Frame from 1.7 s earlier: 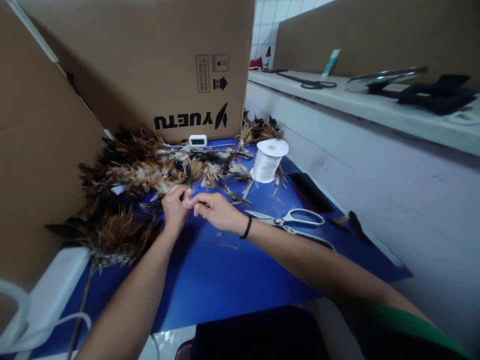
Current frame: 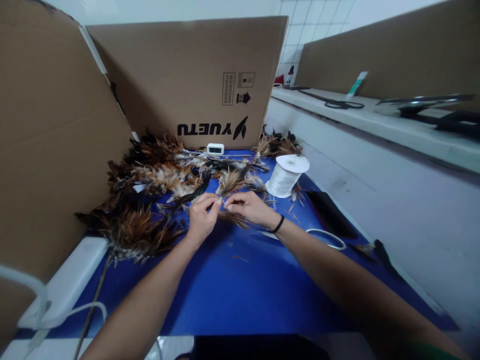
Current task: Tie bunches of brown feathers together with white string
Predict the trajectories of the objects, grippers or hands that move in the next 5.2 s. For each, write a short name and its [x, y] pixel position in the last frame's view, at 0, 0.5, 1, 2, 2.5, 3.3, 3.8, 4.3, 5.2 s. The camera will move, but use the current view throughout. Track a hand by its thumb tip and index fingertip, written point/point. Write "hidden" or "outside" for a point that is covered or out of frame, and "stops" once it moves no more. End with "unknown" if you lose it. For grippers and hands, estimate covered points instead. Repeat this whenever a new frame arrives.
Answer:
bunch of brown feathers: [229, 184] [229, 186] [229, 185] [235, 188] [235, 190] [232, 193] [235, 195] [234, 199] [238, 207]
white string: [223, 202] [223, 202] [222, 201] [231, 207] [232, 208] [233, 209] [233, 209] [233, 211] [237, 216]
left hand: [220, 201]/[222, 210] [220, 203]/[224, 207] [223, 207]/[224, 212] [228, 203]/[228, 206] [228, 208]/[230, 209] [230, 210]/[233, 211] [232, 208]/[231, 209] [231, 208]/[229, 210] [239, 216]/[234, 216]
right hand: [228, 208]/[225, 211] [226, 203]/[220, 203] [223, 199]/[223, 205] [232, 204]/[234, 210] [231, 206]/[233, 213] [233, 211]/[236, 216] [231, 211]/[234, 215] [235, 213]/[233, 215] [241, 212]/[240, 216]

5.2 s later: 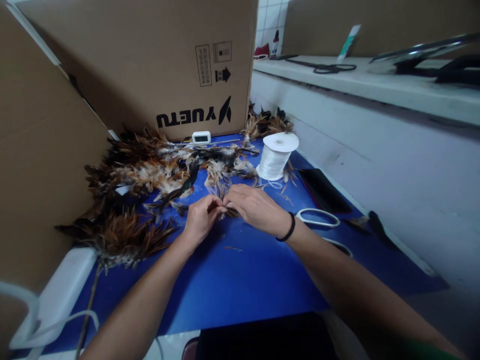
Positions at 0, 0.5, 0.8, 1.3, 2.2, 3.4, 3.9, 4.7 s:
bunch of brown feathers: [224, 198] [229, 207] [230, 206] [229, 206] [224, 208] [226, 208] [226, 212] [227, 213]
white string: [224, 208] [223, 205] [221, 200] [221, 202] [220, 206] [219, 202] stops
left hand: [227, 207]/[222, 208] [228, 207]/[221, 209] [224, 204]/[218, 205] [225, 205]/[218, 206] [223, 206]/[216, 207] [220, 204]/[205, 197] stops
right hand: [227, 203]/[227, 207] [226, 197]/[221, 197] [230, 204]/[225, 207] [225, 205]/[225, 208] [223, 206]/[226, 209] [225, 203]/[221, 204] stops

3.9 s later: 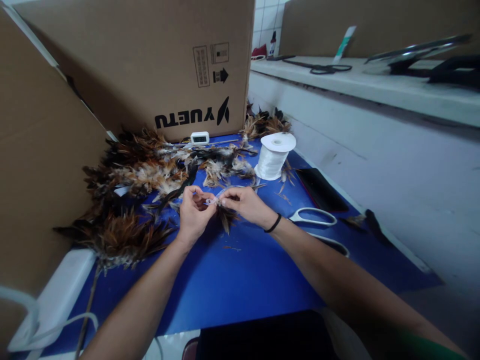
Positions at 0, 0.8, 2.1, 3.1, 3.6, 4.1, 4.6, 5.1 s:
bunch of brown feathers: [225, 212] [226, 213] [227, 207] [223, 215] [221, 210] [220, 210] [218, 218] [218, 224]
silver scissors: [293, 221] [293, 221] [293, 221] [293, 221] [292, 224] [293, 231] [259, 234] [250, 225]
white string: [217, 200] [217, 201] [219, 193] [233, 189] [239, 200] stops
left hand: [218, 203]/[201, 195] [218, 203]/[202, 194] [218, 200]/[215, 195] [217, 203]/[215, 201] [213, 201]/[213, 196] [212, 199]/[216, 202] [217, 199]/[216, 201] [220, 202]/[221, 205]
right hand: [223, 202]/[219, 204] [224, 202]/[221, 205] [231, 194]/[227, 197] [252, 182]/[242, 177] [318, 238]/[300, 226] [317, 247]/[307, 224] [264, 253]/[261, 224] [256, 241]/[254, 219]

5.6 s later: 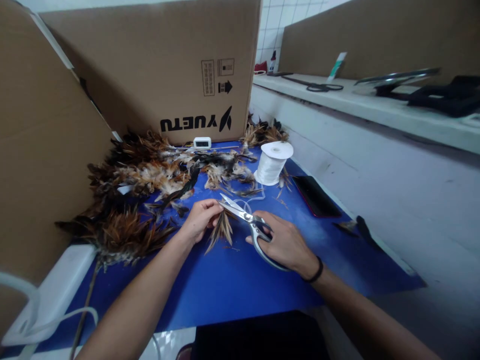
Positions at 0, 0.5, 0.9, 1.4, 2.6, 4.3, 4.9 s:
bunch of brown feathers: [221, 226] [222, 227] [222, 226] [222, 227] [226, 208] [155, 247] [158, 247]
silver scissors: [250, 218] [249, 219] [250, 220] [250, 222] [287, 241] hidden hidden
white string: [245, 202] [247, 202] [248, 202] [249, 203] [257, 215] stops
left hand: [224, 207]/[220, 213] [227, 209]/[225, 214] [228, 210]/[225, 213] [228, 210]/[226, 213] [217, 198]/[213, 199] [130, 282]/[134, 273] [146, 264]/[147, 259]
right hand: [251, 238]/[252, 219] [250, 238]/[250, 220] [249, 239]/[250, 225] [250, 239]/[250, 226] [303, 257]/[291, 231] unknown

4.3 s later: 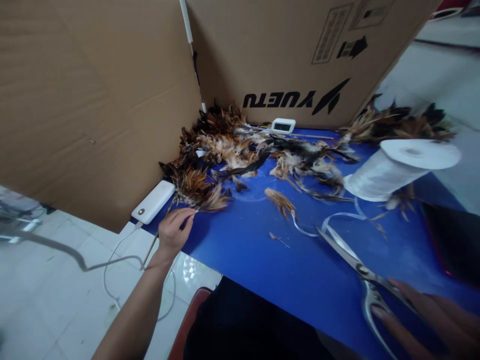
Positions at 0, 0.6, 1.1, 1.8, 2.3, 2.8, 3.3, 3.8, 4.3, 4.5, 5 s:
bunch of brown feathers: [212, 202] [214, 204] [219, 194] hidden hidden hidden hidden hidden hidden hidden hidden
bunch of brown feathers: [280, 201] [280, 201] [280, 201] [286, 202] [279, 183] [292, 191] [301, 193] stops
silver scissors: hidden hidden [364, 265] [368, 266] [389, 266] [393, 263] stops
left hand: [191, 217]/[195, 212] [203, 211]/[204, 208] [222, 208]/[226, 203] [274, 191]/[278, 196] [267, 183]/[264, 184] [284, 195]/[275, 187] [290, 199]/[286, 206] [294, 205]/[288, 208] [291, 204]/[285, 204] [291, 203]/[284, 203] [288, 201]/[284, 206]

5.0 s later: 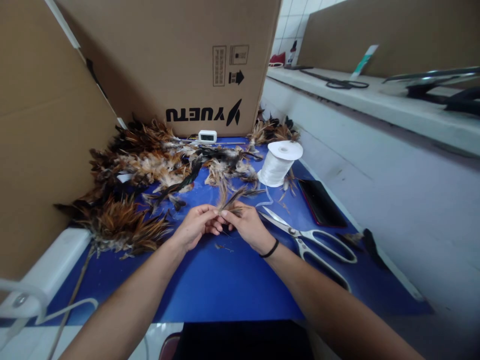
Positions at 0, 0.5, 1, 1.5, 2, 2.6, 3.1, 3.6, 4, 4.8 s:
bunch of brown feathers: [229, 201] [229, 204] [227, 207] [234, 217] [226, 211] [201, 186] [198, 185] [206, 187] [204, 188] [219, 195]
single brown feather: hidden hidden hidden hidden hidden [244, 192] [246, 192] [224, 187] [216, 181] hidden
left hand: [221, 212]/[221, 216] [223, 215]/[221, 217] [224, 222]/[222, 225] [224, 217]/[220, 223] [215, 206]/[213, 215] [203, 196]/[202, 204] [200, 194]/[201, 202] [204, 197]/[204, 202] [206, 199]/[207, 205] [214, 204]/[214, 210]
right hand: [220, 211]/[226, 215] [223, 214]/[226, 216] [224, 220]/[226, 219] [226, 220]/[225, 217] [226, 213]/[229, 209] [255, 190]/[249, 190] [259, 190]/[257, 191] [233, 189]/[236, 192] [223, 184]/[226, 186] [214, 202]/[216, 206]

